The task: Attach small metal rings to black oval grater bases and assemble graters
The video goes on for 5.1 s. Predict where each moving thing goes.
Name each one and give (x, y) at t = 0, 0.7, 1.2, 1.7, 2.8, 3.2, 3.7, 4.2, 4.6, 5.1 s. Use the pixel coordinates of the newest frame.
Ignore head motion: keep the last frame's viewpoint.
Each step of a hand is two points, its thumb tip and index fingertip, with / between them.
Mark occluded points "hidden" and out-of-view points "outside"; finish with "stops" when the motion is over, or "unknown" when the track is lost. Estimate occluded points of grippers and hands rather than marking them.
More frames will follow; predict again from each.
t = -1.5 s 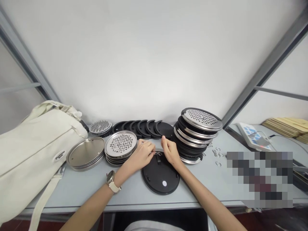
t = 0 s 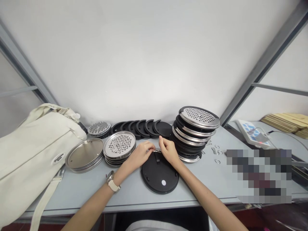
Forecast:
right hand: (159, 138)/(164, 147) (159, 138)/(164, 148) (159, 139)/(162, 149) (158, 139)/(161, 151) stops

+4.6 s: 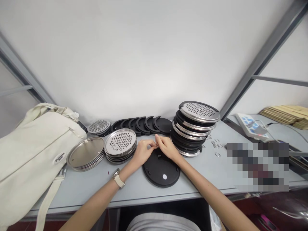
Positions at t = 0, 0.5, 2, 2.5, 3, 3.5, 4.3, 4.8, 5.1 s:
right hand: (156, 135)/(160, 146) (156, 136)/(160, 146) (158, 139)/(156, 141) (158, 139)/(156, 142) (159, 142)/(159, 147) (162, 156)/(158, 146) (164, 155)/(160, 147) stops

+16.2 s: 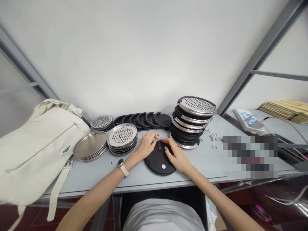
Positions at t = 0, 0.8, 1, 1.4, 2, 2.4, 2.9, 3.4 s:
black oval grater base: (161, 157) (160, 157) (161, 157) (160, 157) (160, 157) (160, 159) (160, 159) (162, 167)
small metal ring: (158, 140) (159, 139) (159, 140) (158, 140) (158, 140) (161, 142) (159, 141) (163, 145)
left hand: (157, 139)/(159, 138) (158, 139)/(159, 141) (158, 139)/(159, 141) (158, 139)/(159, 141) (158, 139)/(159, 141) (162, 144)/(162, 145) (158, 139)/(159, 142) (160, 139)/(164, 145)
right hand: (166, 148)/(161, 142) (166, 148)/(161, 142) (166, 148)/(161, 142) (165, 148)/(160, 142) (165, 148)/(161, 142) (166, 148)/(161, 144) (164, 164)/(159, 148) (166, 192)/(157, 159)

